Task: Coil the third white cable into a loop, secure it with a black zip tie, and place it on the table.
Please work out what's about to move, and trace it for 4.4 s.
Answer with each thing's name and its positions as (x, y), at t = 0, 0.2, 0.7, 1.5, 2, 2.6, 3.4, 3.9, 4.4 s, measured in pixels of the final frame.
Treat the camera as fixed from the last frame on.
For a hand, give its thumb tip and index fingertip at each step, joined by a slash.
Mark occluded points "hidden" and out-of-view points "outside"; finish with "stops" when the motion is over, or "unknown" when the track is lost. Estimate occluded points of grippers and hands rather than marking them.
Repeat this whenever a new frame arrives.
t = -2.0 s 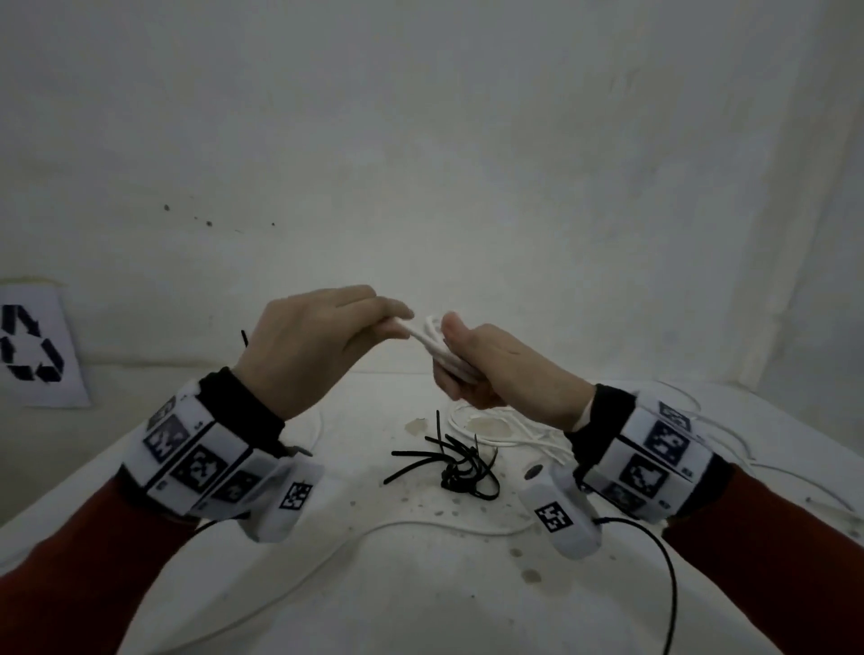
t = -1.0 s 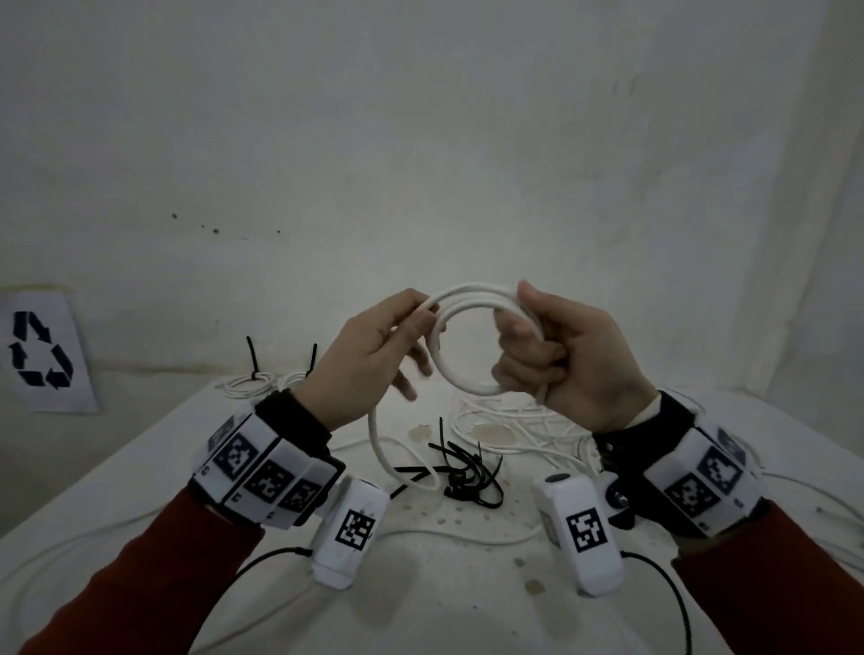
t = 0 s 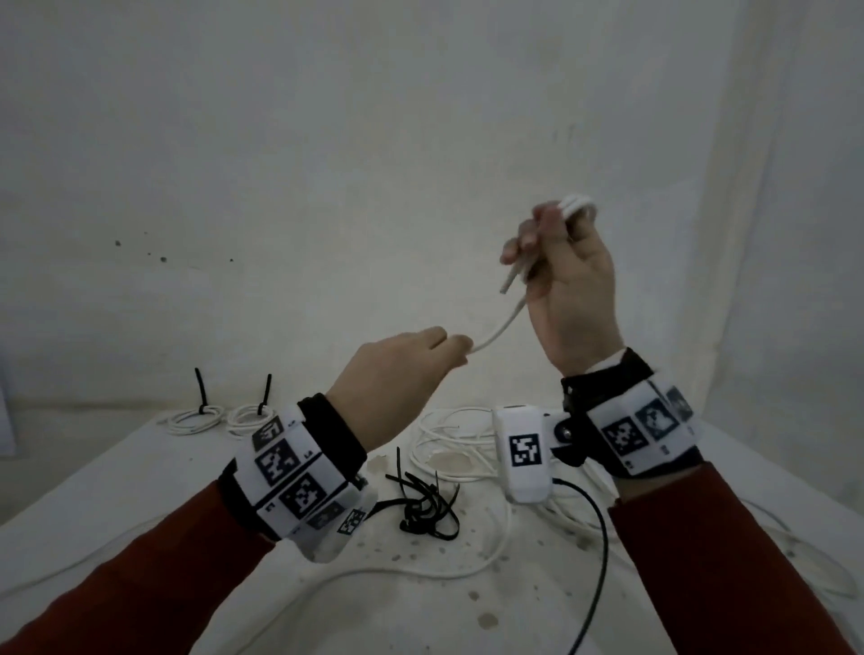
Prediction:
white cable: (547, 243) (509, 274) (433, 373) (394, 391) (476, 326) (555, 292) (407, 396) (385, 400) (457, 354)
left hand: (451, 366)/(457, 352) (438, 367)/(431, 363) (395, 336)/(415, 330) (379, 323)/(368, 383) (367, 345)/(383, 374) (384, 421)/(380, 412) (377, 356)/(400, 348) (372, 335)/(361, 390) (367, 346)/(369, 377)
right hand: (547, 215)/(540, 219) (470, 298)/(471, 303) (461, 311)/(477, 400) (422, 321)/(422, 404) (524, 277)/(521, 316) (582, 252)/(572, 257) (442, 343)/(427, 430) (422, 333)/(401, 415) (504, 305)/(498, 344)

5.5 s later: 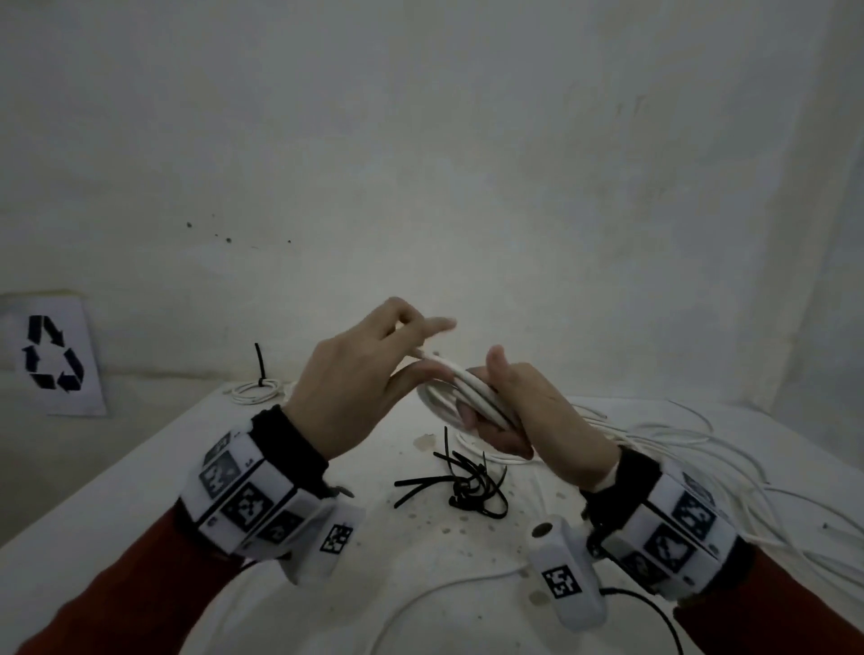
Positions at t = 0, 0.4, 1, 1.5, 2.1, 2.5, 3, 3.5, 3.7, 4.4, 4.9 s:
white cable: (466, 394) (451, 394) (561, 313) (589, 292) (509, 334) (487, 390) (485, 356) (512, 365) (573, 332) (603, 292) (552, 341)
left hand: (448, 356)/(452, 325) (442, 325)/(425, 370) (425, 363)/(418, 387) (443, 407)/(450, 391) (448, 372)/(422, 368) (476, 338)/(477, 328) (482, 328)/(475, 333) (493, 343)/(482, 341) (458, 360)/(471, 376) (471, 411)/(484, 400) (440, 402)/(445, 408)
right hand: (486, 343)/(470, 425) (493, 322)/(470, 407) (624, 263)/(619, 305) (638, 248)/(608, 254) (464, 370)/(487, 385) (498, 344)/(527, 415) (547, 287)/(512, 363) (559, 283)/(571, 352) (619, 271)/(625, 320) (582, 265)/(571, 280) (504, 388)/(517, 384)

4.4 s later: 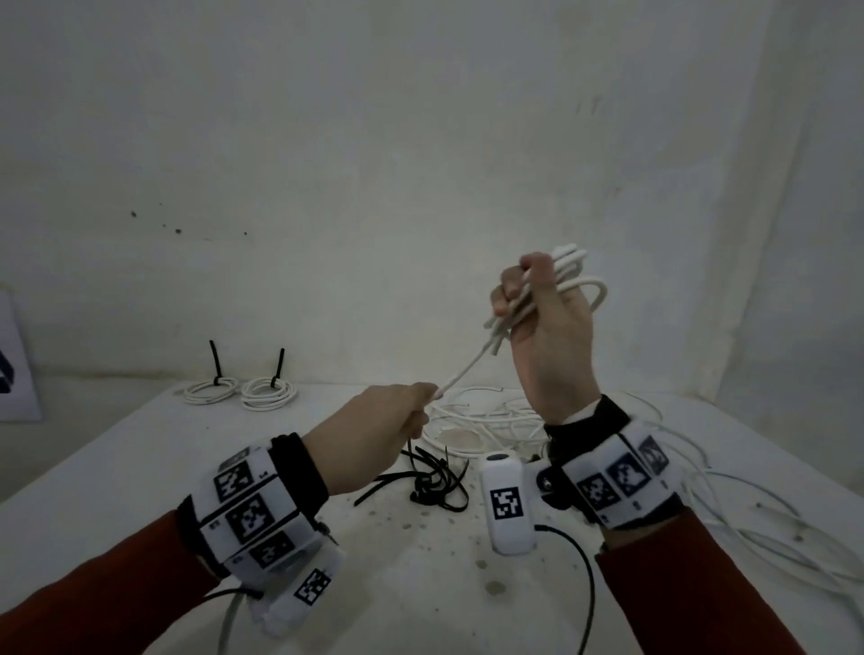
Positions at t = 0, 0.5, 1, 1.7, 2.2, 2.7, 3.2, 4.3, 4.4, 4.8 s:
white cable: (553, 286) (508, 335) (442, 414) (415, 391) (397, 359) (394, 356) (421, 371) (420, 442) (415, 446) (403, 453)
left hand: (427, 405)/(442, 394) (395, 397)/(402, 403) (382, 358)/(409, 359) (384, 368)/(389, 387) (351, 337)/(366, 371) (365, 359)/(383, 385) (382, 364)/(392, 380) (414, 431)/(389, 375) (425, 421)/(407, 394) (391, 407)/(382, 419)
right hand: (533, 259)/(522, 274) (462, 382)/(475, 378) (477, 349)/(469, 445) (483, 331)/(440, 372) (388, 467)/(368, 451) (453, 401)/(443, 390) (458, 398)/(446, 381) (434, 395)/(443, 385) (428, 401)/(439, 391) (432, 392)/(442, 383)

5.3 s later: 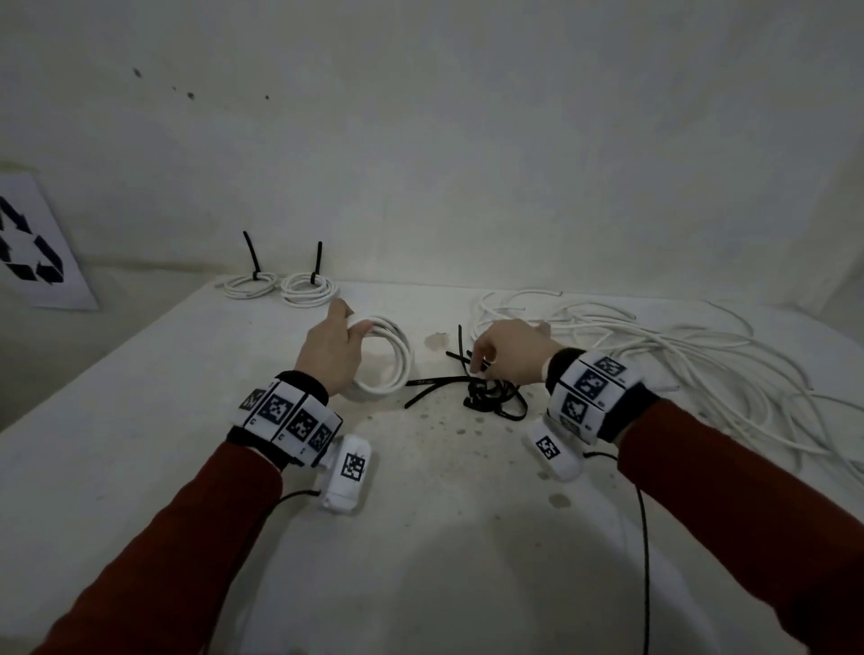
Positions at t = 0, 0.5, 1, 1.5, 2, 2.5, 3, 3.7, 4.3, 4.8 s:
white cable: (375, 355) (360, 348) (387, 315) (450, 269) (489, 285) (499, 313) (483, 307) (489, 309) (471, 308) (467, 307)
black zip tie: hidden (462, 362) (484, 299) (457, 250) (479, 244) (504, 258) (484, 252) (493, 254) (486, 259) (487, 259)
left hand: (367, 315)/(353, 321) (348, 309)/(335, 314) (381, 275)/(364, 281) (444, 229)/(431, 234) (490, 248)/(468, 248) (518, 278)/(479, 278) (485, 275)/(463, 265) (498, 277)/(469, 269) (489, 276)/(459, 271) (490, 277)/(462, 269)
right hand: (487, 370)/(471, 372) (459, 373)/(453, 366) (489, 297)/(487, 295) (465, 267)/(480, 254) (511, 236)/(510, 237) (507, 224)/(501, 244) (506, 250)/(509, 238) (503, 247)/(500, 237) (499, 237)/(493, 247) (496, 236)/(509, 253)

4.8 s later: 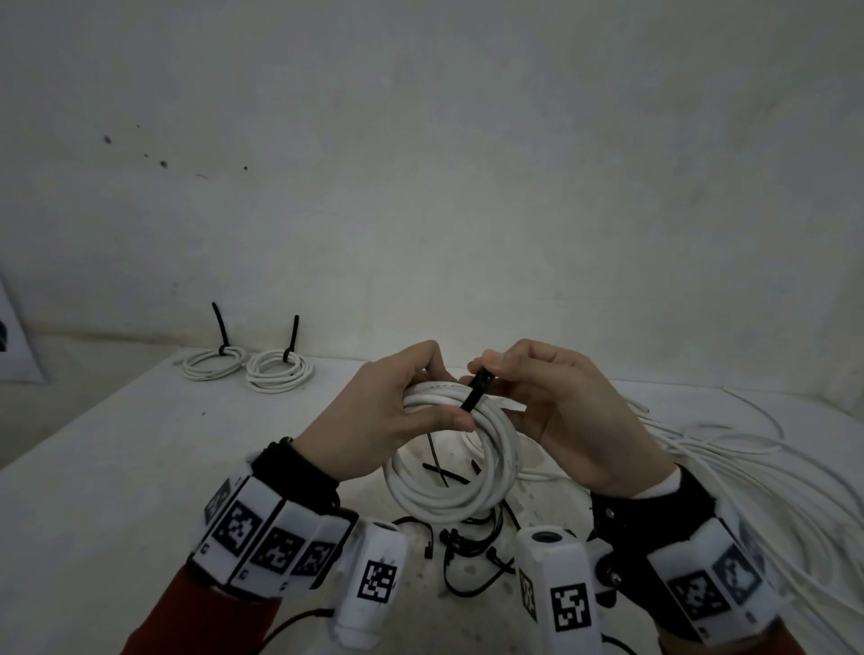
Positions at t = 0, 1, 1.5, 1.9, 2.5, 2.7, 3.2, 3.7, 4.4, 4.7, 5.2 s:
white cable: (451, 452) (435, 447) (436, 441) (426, 414) (427, 395) (427, 391) (421, 391) (416, 388) (422, 377) (426, 385) (428, 386)
black zip tie: (478, 388) (465, 390) (472, 393) (466, 393) (465, 384) (465, 380) (447, 375) (455, 402) (456, 407) (459, 394) (448, 384)
left hand: (482, 415)/(446, 395) (469, 409)/(434, 390) (480, 428)/(436, 390) (466, 417)/(433, 386) (459, 402)/(435, 376) (457, 399)/(432, 373) (446, 389)/(420, 364) (424, 383)/(415, 373) (414, 381)/(429, 371) (421, 385)/(433, 371) (436, 403)/(420, 397)
right hand: (490, 362)/(507, 380) (485, 361)/(462, 356) (492, 365)/(477, 313) (473, 363)/(474, 412) (476, 357)/(462, 391) (470, 376)/(462, 390) (468, 400)/(446, 388) (457, 384)/(439, 417) (459, 394)/(439, 412) (462, 386)/(442, 409) (457, 379)/(446, 406)

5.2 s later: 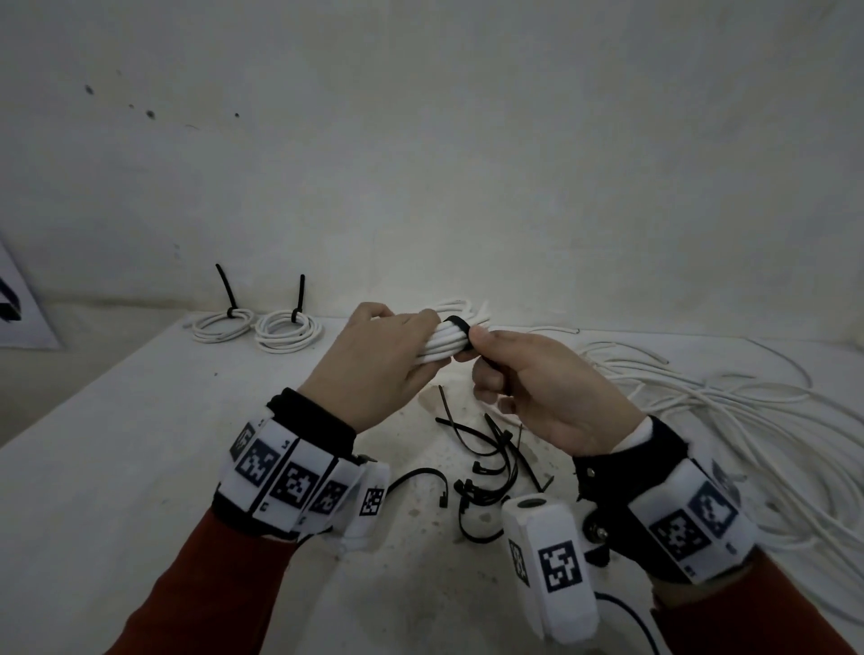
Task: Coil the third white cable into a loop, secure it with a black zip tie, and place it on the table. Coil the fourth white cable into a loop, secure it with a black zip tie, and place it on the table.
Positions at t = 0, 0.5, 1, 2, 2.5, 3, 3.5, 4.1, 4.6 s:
white cable: (439, 332) (441, 312) (418, 330) (347, 329) (354, 333) (358, 349) (358, 349) hidden hidden
black zip tie: (460, 328) (466, 321) (412, 269) (349, 297) (354, 299) (363, 318) (363, 318) hidden hidden
white cable: hidden hidden hidden hidden hidden (628, 423) (745, 421) outside (654, 55)
left hand: (448, 353)/(431, 349) (445, 345)/(441, 330) (399, 288)/(402, 312) (335, 321)/(323, 334) (353, 316)/(345, 317) (567, 409)/(567, 412) (690, 447)/(693, 381) (809, 126)/(816, 172) outside
right hand: (470, 328)/(459, 356) (475, 322)/(468, 343) (459, 335)/(473, 301) (369, 320)/(375, 323) (393, 323)/(404, 316) (631, 484)/(662, 461) (746, 425)/(739, 410) outside (760, 245)/(759, 272)

